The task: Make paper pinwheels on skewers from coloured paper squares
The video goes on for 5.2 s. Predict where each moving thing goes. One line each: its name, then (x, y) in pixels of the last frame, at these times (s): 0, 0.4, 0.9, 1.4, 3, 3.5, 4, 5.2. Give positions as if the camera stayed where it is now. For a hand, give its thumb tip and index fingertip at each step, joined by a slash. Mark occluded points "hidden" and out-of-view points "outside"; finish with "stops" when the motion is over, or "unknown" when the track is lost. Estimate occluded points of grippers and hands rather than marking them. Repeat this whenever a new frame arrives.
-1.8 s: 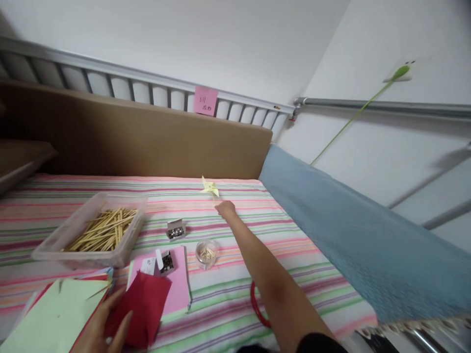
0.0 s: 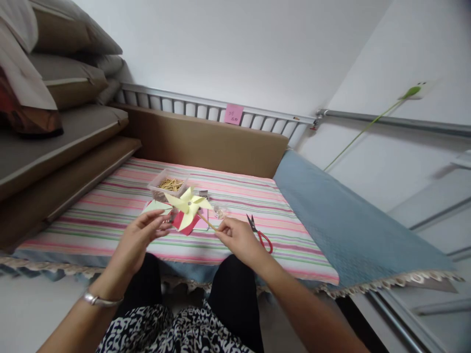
yellow paper pinwheel on a skewer: (189, 204) (174, 206) (183, 209) (190, 211) (240, 191) (232, 185) (226, 180) (226, 180)
left hand: (166, 216)/(165, 211) (188, 230)/(189, 227) (194, 235)/(193, 234) (201, 240)/(199, 240) unknown
right hand: (217, 233)/(219, 238) (187, 242)/(190, 246) (205, 221)/(202, 209) (202, 215)/(199, 209) (243, 206)/(244, 207) unknown

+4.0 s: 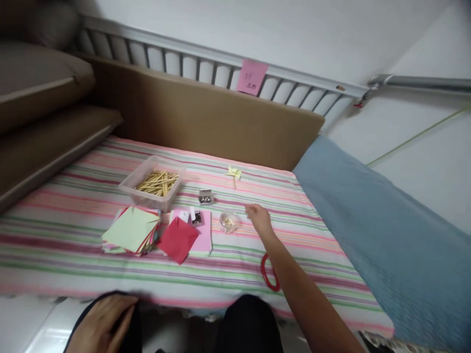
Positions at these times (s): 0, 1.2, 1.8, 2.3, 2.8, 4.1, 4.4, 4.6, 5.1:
red-handled scissors: (268, 269) (268, 269) (268, 269) (268, 269) (268, 269) (268, 269) (268, 269) (276, 258) (307, 317)
red paper square: (179, 239) (183, 238) outside (149, 339) (170, 347) (183, 289) (170, 283) (160, 284) (138, 280)

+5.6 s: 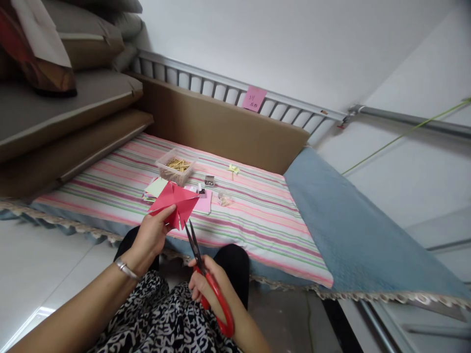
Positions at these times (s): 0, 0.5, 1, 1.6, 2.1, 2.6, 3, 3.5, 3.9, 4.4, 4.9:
red-handled scissors: (206, 277) (202, 273) (203, 271) (202, 270) (232, 243) (226, 227) (223, 238) (216, 284) (212, 280) stops
red paper square: (175, 204) (180, 206) (181, 208) (181, 209) (192, 229) (200, 225) (192, 224) (185, 220) (184, 219) stops
left hand: (178, 206)/(173, 204) (183, 208)/(178, 205) (184, 209)/(179, 206) (184, 210)/(179, 208) (193, 229)/(193, 227) (193, 226)/(196, 223) (195, 224)/(194, 223) (187, 220)/(187, 217) (186, 220)/(186, 217) (187, 220)/(187, 217) (186, 217)/(186, 213)
right hand: (190, 271)/(188, 265) (187, 264)/(186, 266) (187, 264)/(187, 265) (186, 269)/(187, 265) (214, 242)/(220, 230) (212, 229)/(219, 218) (209, 239)/(213, 226) (201, 275)/(199, 281) (196, 274)/(196, 279) (194, 275)/(197, 279) (197, 283)/(198, 282)

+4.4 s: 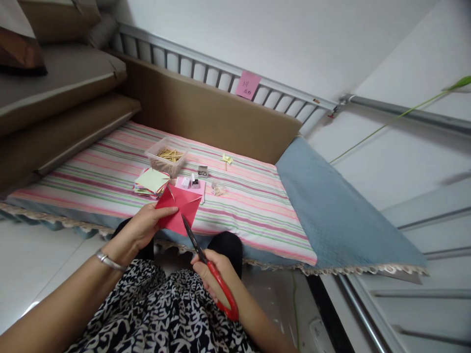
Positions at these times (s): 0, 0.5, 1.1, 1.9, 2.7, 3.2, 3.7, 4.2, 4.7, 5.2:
red-handled scissors: (208, 265) (206, 263) (218, 222) (217, 230) (210, 269) (208, 267) (207, 267) (228, 241) (214, 214) (212, 225)
red paper square: (179, 208) (177, 206) (186, 239) (177, 216) (175, 215) (176, 216) (176, 215) (180, 235) (188, 224) (178, 220)
left hand: (180, 209)/(180, 206) (180, 207)/(179, 203) (186, 238)/(189, 234) (181, 217)/(179, 214) (176, 216)/(175, 213) (178, 216)/(176, 213) (178, 216)/(176, 213) (182, 234)/(182, 232) (179, 216)/(182, 216) (182, 219)/(180, 216)
right hand: (189, 262)/(192, 265) (192, 269)/(193, 268) (202, 231)/(207, 214) (200, 233)/(204, 219) (193, 268)/(194, 272) (192, 267)/(193, 270) (192, 269)/(193, 270) (211, 248)/(212, 227) (200, 220)/(204, 207) (197, 231)/(201, 215)

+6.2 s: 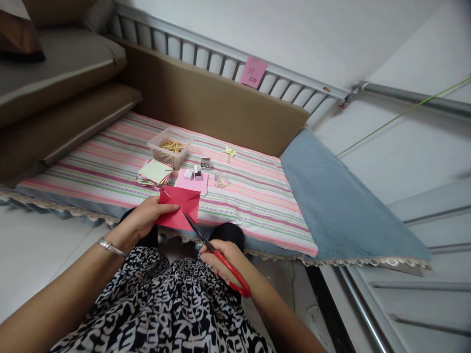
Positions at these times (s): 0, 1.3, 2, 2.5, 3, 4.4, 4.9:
red-handled scissors: (214, 252) (211, 212) (216, 212) (225, 244) (222, 250) (237, 228) (211, 207)
red paper square: (179, 208) (188, 229) (188, 214) (178, 209) (179, 211) (184, 225) (189, 224)
left hand: (183, 207)/(181, 205) (191, 224)/(193, 225) (192, 214)/(192, 209) (183, 209)/(180, 206) (183, 212)/(182, 209) (187, 226)/(183, 223) (189, 220)/(190, 222)
right hand: (199, 256)/(199, 255) (202, 222)/(201, 203) (202, 211)/(210, 202) (213, 245)/(210, 240) (214, 257)/(210, 256) (224, 235)/(222, 220) (202, 216)/(202, 202)

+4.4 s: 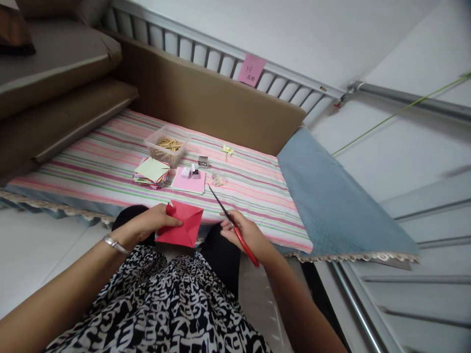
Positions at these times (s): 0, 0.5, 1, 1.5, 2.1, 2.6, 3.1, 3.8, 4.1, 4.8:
red-handled scissors: (234, 226) (209, 205) (209, 209) (221, 240) (218, 248) (218, 247) (218, 246) (235, 225) (234, 203) (233, 201)
red paper square: (182, 224) (187, 222) (184, 208) (174, 205) (176, 206) (177, 204) (177, 204) (164, 199) (164, 197) (176, 203)
left hand: (184, 225)/(180, 221) (186, 219)/(187, 221) (189, 209)/(188, 203) (178, 207)/(178, 203) (181, 207)/(180, 203) (181, 206)/(180, 200) (183, 205)/(182, 198) (168, 199)/(166, 194) (167, 196)/(166, 192) (179, 204)/(180, 201)
right hand: (222, 233)/(219, 218) (200, 214)/(199, 200) (196, 207)/(202, 199) (208, 241)/(205, 236) (206, 253)/(204, 252) (204, 251)/(202, 252) (206, 251)/(204, 252) (229, 225)/(230, 220) (232, 206)/(235, 201) (196, 199)/(196, 193)

